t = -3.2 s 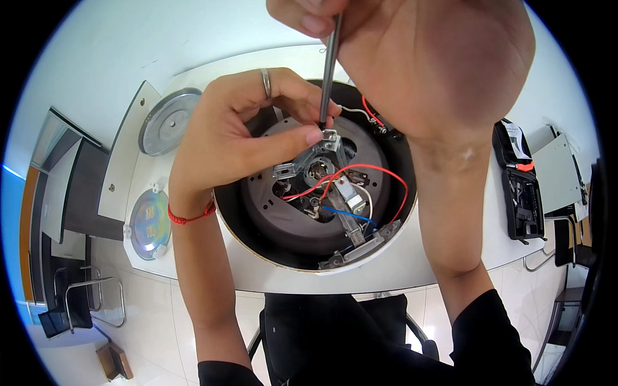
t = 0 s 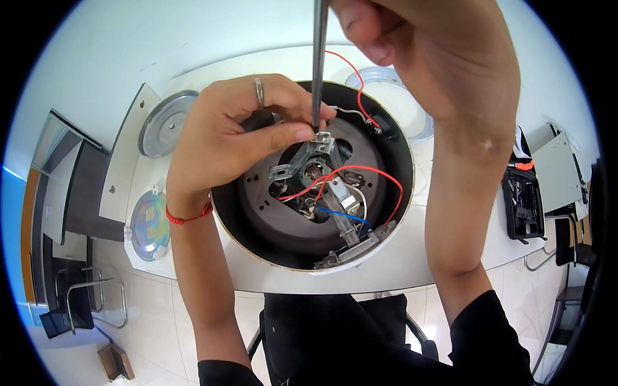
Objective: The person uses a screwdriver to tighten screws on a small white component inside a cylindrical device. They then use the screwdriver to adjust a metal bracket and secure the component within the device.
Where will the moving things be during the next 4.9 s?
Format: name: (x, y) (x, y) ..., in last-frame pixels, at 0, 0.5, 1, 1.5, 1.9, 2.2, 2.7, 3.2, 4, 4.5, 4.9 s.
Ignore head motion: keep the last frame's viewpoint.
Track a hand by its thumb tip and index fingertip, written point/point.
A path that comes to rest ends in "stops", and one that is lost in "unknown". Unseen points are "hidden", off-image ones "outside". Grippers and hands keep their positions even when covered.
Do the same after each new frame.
metal lever bracket: (302, 157) (303, 156) (304, 159) (300, 158) (304, 157) (301, 159) (301, 160) (319, 147) stops
left hand: (308, 134)/(306, 122) (309, 134)/(319, 113) (314, 135)/(311, 125) (320, 132)/(314, 126) (322, 130)/(320, 114) (323, 129)/(325, 112) (324, 129)/(312, 121) (320, 159)/(303, 132) (322, 161)/(302, 143) stops

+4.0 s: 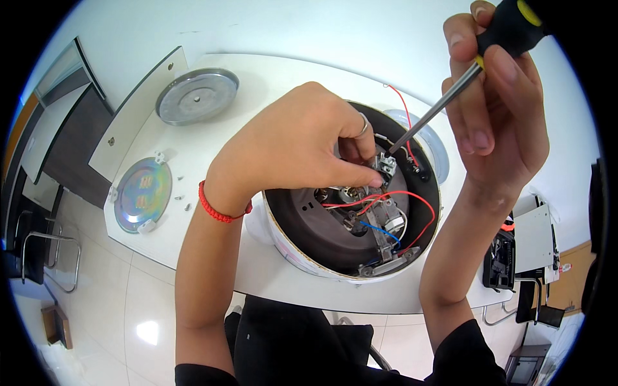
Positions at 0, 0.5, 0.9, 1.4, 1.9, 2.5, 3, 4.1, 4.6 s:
black and yellow screwdriver: (475, 68) (470, 62) (477, 70) (468, 63) (463, 61) (473, 70) (468, 64) (471, 66) (462, 64)
right hand: (528, 71)/outside (518, 63)/(459, 1) (526, 63)/outside (522, 47)/outside (520, 29)/outside (518, 47)/(452, 1) (532, 68)/outside (520, 60)/(459, 5) (504, 24)/outside

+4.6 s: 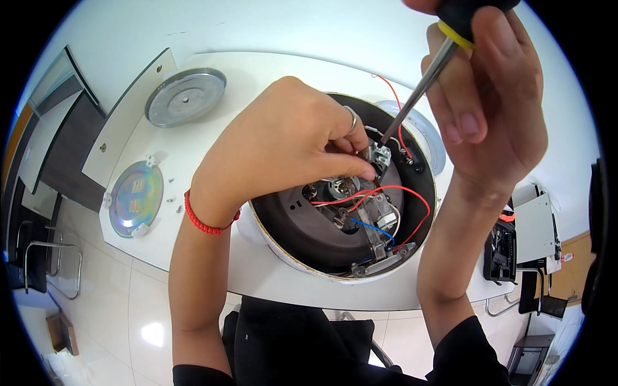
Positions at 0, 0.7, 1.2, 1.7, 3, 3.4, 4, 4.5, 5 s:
black and yellow screwdriver: (450, 45) (471, 52) (464, 45) (465, 52) (453, 41) (456, 42) (467, 48) (461, 48) (463, 45)
right hand: outside (525, 28)/(461, 2) (532, 49)/outside (504, 37)/outside (503, 22)/outside (489, 9)/outside (505, 6)/outside outside outside/(441, 8)

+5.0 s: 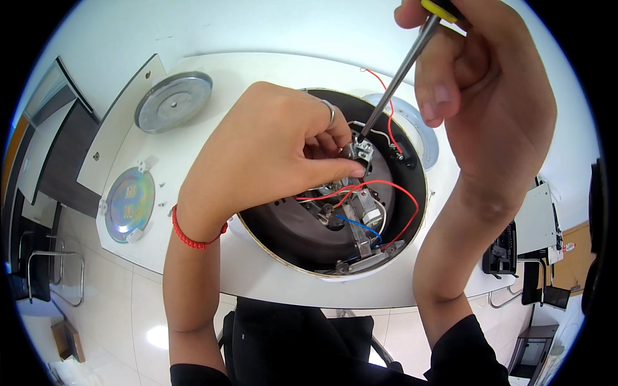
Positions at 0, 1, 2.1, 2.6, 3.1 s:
black and yellow screwdriver: (431, 25) (451, 35) (449, 44) (431, 34) (458, 41)
metal lever bracket: (351, 154) (346, 154) (344, 161) (342, 167) (349, 165)
left hand: (344, 170)/(311, 150) (344, 171)/(327, 149) (340, 173)/(330, 155) (335, 156)/(334, 153) (345, 156)/(342, 154)

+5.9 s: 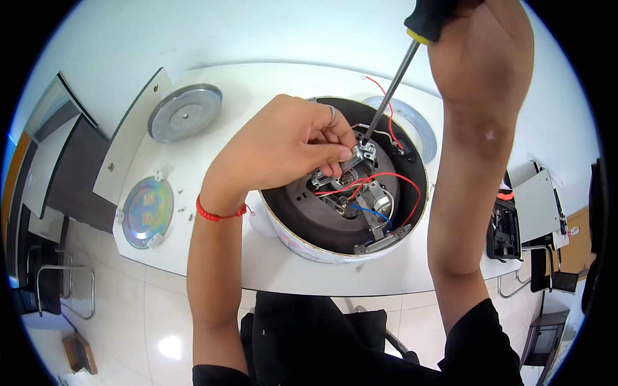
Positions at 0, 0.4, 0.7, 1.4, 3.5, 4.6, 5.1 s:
black and yellow screwdriver: hidden (422, 48) (426, 48) (432, 51) hidden (421, 51) (428, 33)
left hand: (345, 154)/(343, 152) (345, 154)/(346, 150) (346, 154)/(345, 151) (346, 148)/(345, 145) (348, 169)/(342, 150) stops

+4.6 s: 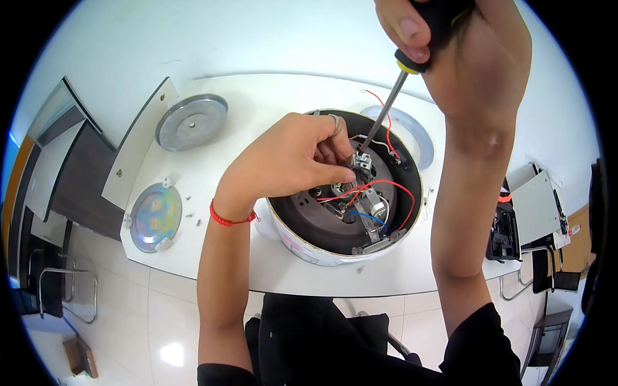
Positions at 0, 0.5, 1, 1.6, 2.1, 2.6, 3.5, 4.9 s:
black and yellow screwdriver: (406, 69) (413, 52) (422, 22) (490, 152) (447, 165) (442, 170) (440, 189) (553, 143)
short white wire: hidden hidden hidden (439, 203) hidden hidden hidden (542, 119)
left hand: (349, 177)/(340, 161) (350, 178)/(340, 162) (350, 177)/(346, 154) (265, 91)/(270, 78) (239, 121)/(243, 118) (249, 123)/(252, 122) (259, 123)/(262, 123) (407, 144)/(422, 120)

